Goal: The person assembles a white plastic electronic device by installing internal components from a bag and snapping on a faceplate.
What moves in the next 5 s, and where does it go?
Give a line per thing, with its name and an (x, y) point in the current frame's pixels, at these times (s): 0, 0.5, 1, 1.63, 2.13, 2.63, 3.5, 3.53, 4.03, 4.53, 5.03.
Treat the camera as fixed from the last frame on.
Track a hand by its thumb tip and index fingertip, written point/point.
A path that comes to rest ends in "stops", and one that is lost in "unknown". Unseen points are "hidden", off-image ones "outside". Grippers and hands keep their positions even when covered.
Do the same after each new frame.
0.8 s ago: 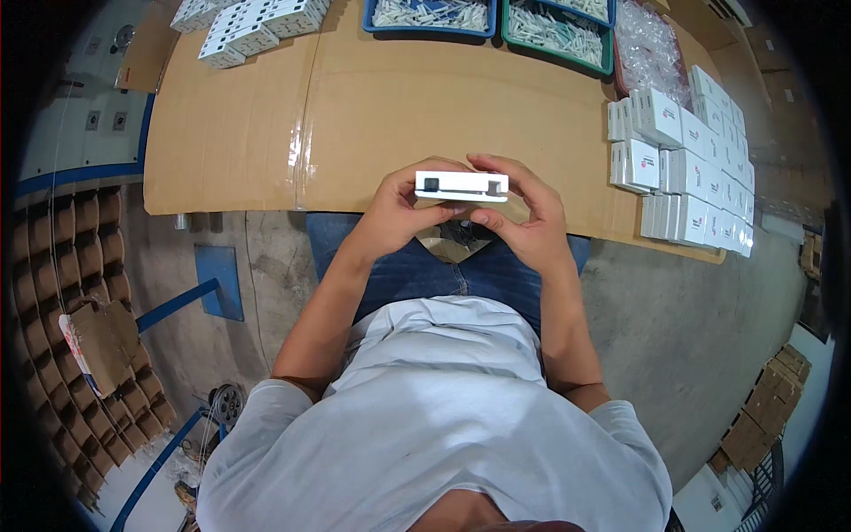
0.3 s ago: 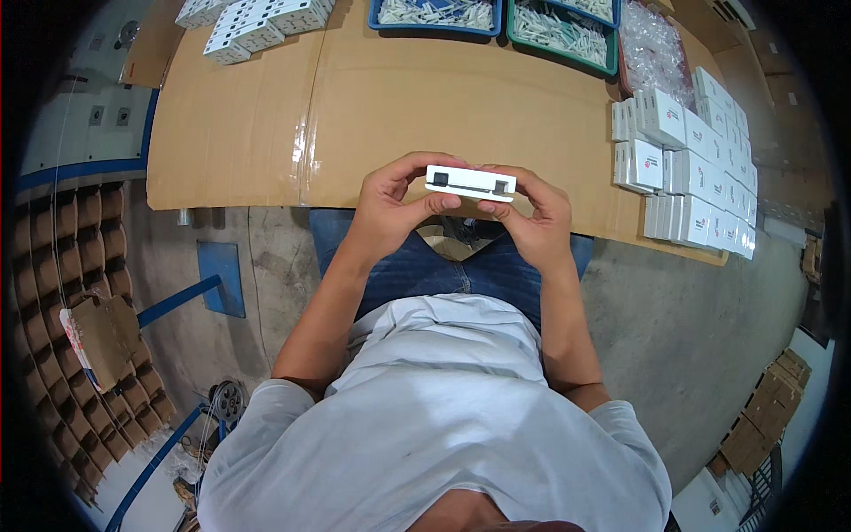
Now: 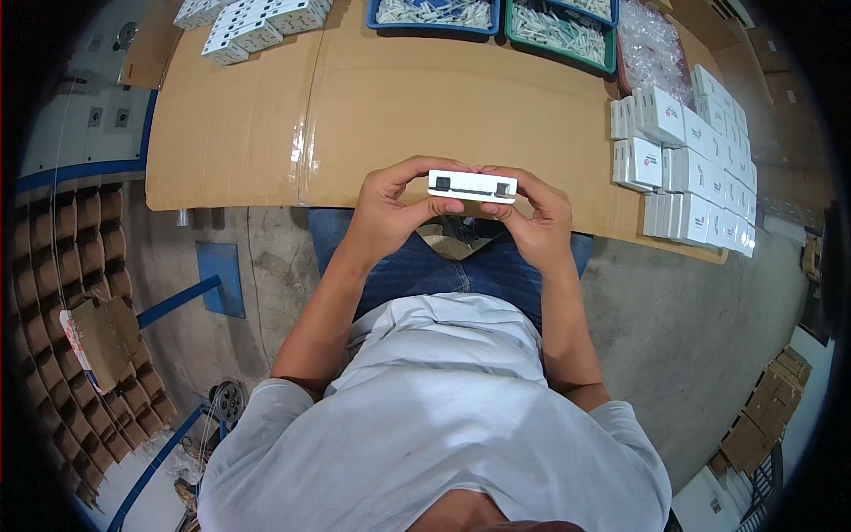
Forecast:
white plastic box-shaped device: (472, 186) (470, 186) (469, 186) (471, 186) (471, 185) (472, 185) (472, 186) (472, 186) (471, 187) (486, 174) (490, 165)
left hand: (460, 207)/(462, 171) (457, 204)/(461, 172) (456, 203)/(459, 171) (457, 200)/(461, 170) (462, 205)/(463, 169) (460, 204)/(461, 173) (458, 203)/(461, 172) (457, 202)/(461, 172) (453, 198)/(455, 173) (461, 186)/(458, 158) (463, 189)/(464, 159)
right hand: (481, 206)/(485, 172) (480, 203)/(482, 171) (478, 202)/(482, 169) (475, 205)/(481, 170) (478, 204)/(483, 173) (481, 207)/(484, 173) (479, 206)/(486, 172) (479, 206)/(486, 172) (474, 204)/(481, 175) (500, 185)/(506, 164) (523, 169)/(516, 152)

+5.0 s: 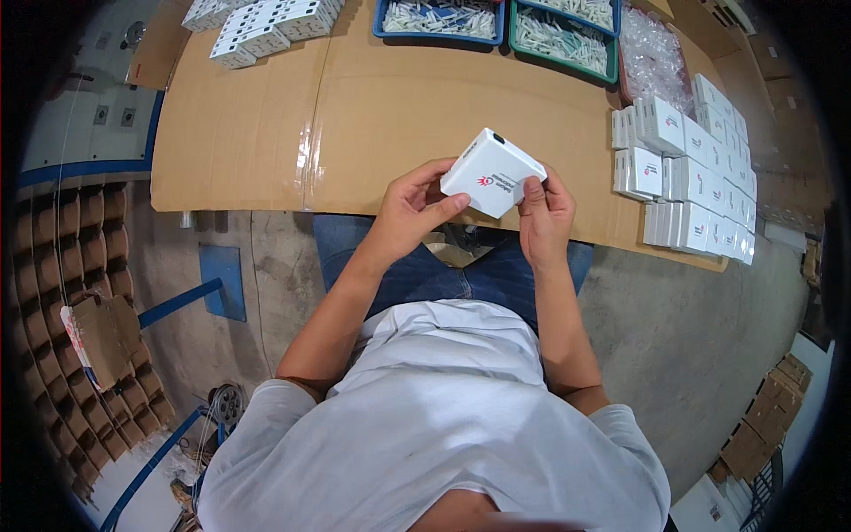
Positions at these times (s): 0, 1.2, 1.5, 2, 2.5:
white plastic box-shaped device: (492, 173) (499, 171) (443, 131) (322, 44) (312, 35)
left hand: (465, 197)/(467, 167) (338, 135)/(336, 123) (340, 138)/(333, 125) stops
right hand: (524, 177)/(518, 161) (498, 175)/(503, 165) (455, 140)/(462, 124) (334, 47)/(343, 34) (322, 38)/(333, 26)

